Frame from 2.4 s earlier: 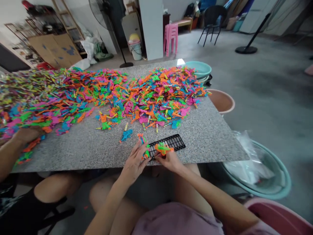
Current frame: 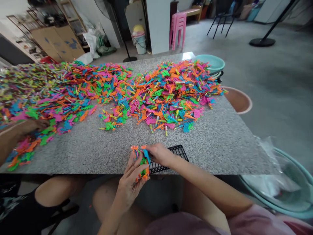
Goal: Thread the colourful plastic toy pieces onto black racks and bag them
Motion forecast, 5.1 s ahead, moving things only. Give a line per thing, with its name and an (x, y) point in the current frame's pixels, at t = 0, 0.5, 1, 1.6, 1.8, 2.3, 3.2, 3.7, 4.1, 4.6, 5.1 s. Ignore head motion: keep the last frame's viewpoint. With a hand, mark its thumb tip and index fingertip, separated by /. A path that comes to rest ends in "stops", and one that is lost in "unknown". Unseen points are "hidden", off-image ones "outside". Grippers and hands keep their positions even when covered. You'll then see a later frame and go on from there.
black plastic rack: (166, 160) (160, 162) (161, 161) (165, 158) (165, 158) (162, 161) (164, 161) (163, 159) stops
blue toy guns: (146, 155) (144, 155) (143, 150) (145, 149) (146, 148) hidden hidden hidden hidden hidden hidden
pink and green toy guns: hidden (161, 129) (154, 134) (156, 160) (151, 161) (149, 168) (148, 171) (149, 170) (148, 171) hidden hidden
green and blue toy guns: hidden hidden hidden (170, 133) (170, 133) (171, 135) (149, 152) (148, 153) (148, 153) (147, 157) (146, 157)
blue and orange toy guns: hidden hidden hidden hidden hidden hidden hidden hidden (152, 134) (182, 109) hidden
left hand: (145, 175)/(148, 167) (147, 171)/(148, 163) (148, 171)/(148, 163) (148, 173)/(148, 164) (151, 172)/(150, 160) (149, 172)/(150, 161) (151, 175)/(151, 165) stops
right hand: (150, 156)/(145, 155) (157, 142)/(155, 135) (157, 141)/(158, 141) (153, 169)/(155, 168) (152, 170)/(152, 168) (163, 139)/(171, 134) (149, 153)/(144, 151) (148, 139)/(147, 137) (150, 139)/(152, 133) (173, 105)/(177, 102) unknown

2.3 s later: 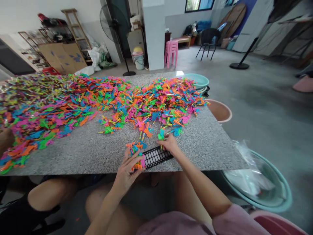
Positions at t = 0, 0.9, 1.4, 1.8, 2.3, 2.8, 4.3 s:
green and blue toy guns: (162, 135) (143, 149) (142, 146) (142, 146) (141, 148) (141, 148) hidden
blue and orange toy guns: hidden hidden hidden (147, 136) (171, 114) hidden (152, 154)
right hand: (156, 140)/(163, 136) (143, 152)/(139, 151) (143, 141)/(142, 139) (144, 140)/(146, 135) (163, 110)/(167, 109) unknown

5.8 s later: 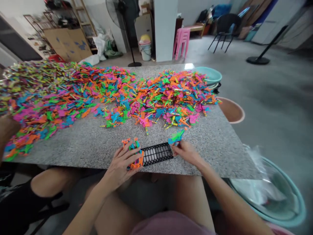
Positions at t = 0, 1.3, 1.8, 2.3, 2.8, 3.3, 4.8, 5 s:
green and blue toy guns: (176, 138) (140, 145) (139, 145) hidden hidden hidden hidden hidden
orange and blue toy guns: hidden (184, 126) (171, 132) (174, 138) (147, 149) (144, 157) (143, 157) (142, 159)
pink toy guns: hidden (195, 129) (195, 129) (195, 129) (195, 129) (195, 129) (172, 139) (149, 141)
left hand: (139, 166)/(141, 156) (140, 164)/(143, 154) (140, 165)/(142, 156) (142, 164)/(145, 156) (142, 164)/(145, 155) (142, 162)/(146, 151) (142, 163)/(144, 154) (142, 163)/(144, 154)
right hand: (172, 147)/(172, 148) (190, 131)/(184, 130) (176, 138)/(171, 139) (176, 145)/(177, 146) (147, 162)/(149, 155) (148, 163)/(146, 158) (168, 143)/(168, 142) (148, 146)/(145, 143)

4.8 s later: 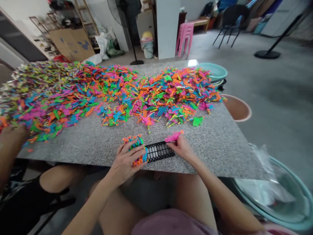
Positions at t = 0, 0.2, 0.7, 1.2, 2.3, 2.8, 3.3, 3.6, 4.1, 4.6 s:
black plastic rack: (155, 152) (153, 153) (152, 153) (151, 149) (147, 152) (146, 151) (145, 150) (146, 151) (143, 154) (144, 154)
pink toy guns: (174, 137) (150, 139) (142, 144) (140, 140) (137, 140) (136, 140) (135, 138) (135, 138) (134, 141) hidden
green toy guns: (198, 121) (198, 121) (198, 121) (198, 121) (143, 151) (143, 152) (140, 155) (136, 158) (135, 158) (137, 156)
pink and blue toy guns: hidden hidden hidden hidden hidden hidden hidden (172, 121) (155, 137) (137, 141)
left hand: (143, 161)/(146, 153) (143, 162)/(145, 153) (144, 160)/(146, 153) (143, 158)/(145, 148) (139, 161)/(144, 151) (138, 160)/(143, 148) (142, 160)/(144, 148) (141, 159)/(143, 148) (138, 162)/(141, 153) (137, 161)/(141, 153)
right hand: (169, 142)/(170, 141) (150, 144)/(147, 142) (144, 147)/(141, 143) (183, 130)/(183, 124) (145, 158)/(146, 154) (144, 160)/(145, 157) unknown

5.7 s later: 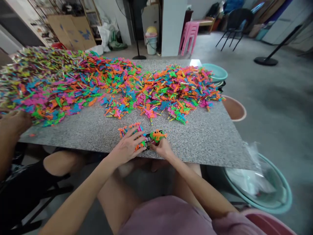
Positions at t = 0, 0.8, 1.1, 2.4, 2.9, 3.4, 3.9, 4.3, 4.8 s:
orange and green toy guns: (157, 136) (146, 140) (145, 140) (144, 143) hidden hidden hidden hidden hidden
green and blue toy guns: hidden (179, 117) (173, 132) (147, 130) (143, 132) hidden hidden hidden hidden
pink and green toy guns: hidden hidden hidden hidden hidden (176, 124) (170, 133) (158, 135) (149, 141)
left hand: (145, 147)/(146, 141) (147, 145)/(147, 136) (145, 146)/(145, 137) (142, 146)/(145, 138) (142, 146)/(148, 138) (143, 153)/(147, 134) (144, 146)/(147, 139) (144, 145)/(147, 139) (147, 145)/(151, 136)
right hand: (151, 145)/(152, 146) (180, 127)/(179, 121) (171, 131)/(169, 130) (144, 135)/(143, 133) (143, 137)/(140, 135) (178, 129)/(177, 128) (178, 131)/(178, 131) (155, 143)/(156, 140) (147, 147)/(146, 143)

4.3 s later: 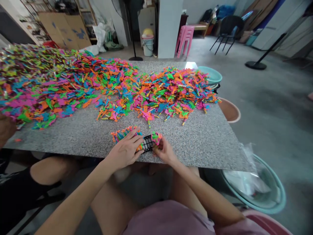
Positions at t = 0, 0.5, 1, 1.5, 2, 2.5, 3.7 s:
pink and green toy guns: (156, 138) (147, 145) (144, 147) (144, 146) hidden hidden hidden
orange and green toy guns: hidden hidden (181, 125) (160, 125) (141, 132) (141, 133) hidden
pink and green toy guns: hidden hidden hidden hidden hidden (170, 117) (146, 140)
right hand: (153, 146)/(154, 144) (145, 150)/(144, 147) (183, 132)/(182, 131) (157, 135)/(156, 134) (142, 139)/(139, 136) (164, 130)/(164, 128) (144, 148)/(144, 147)

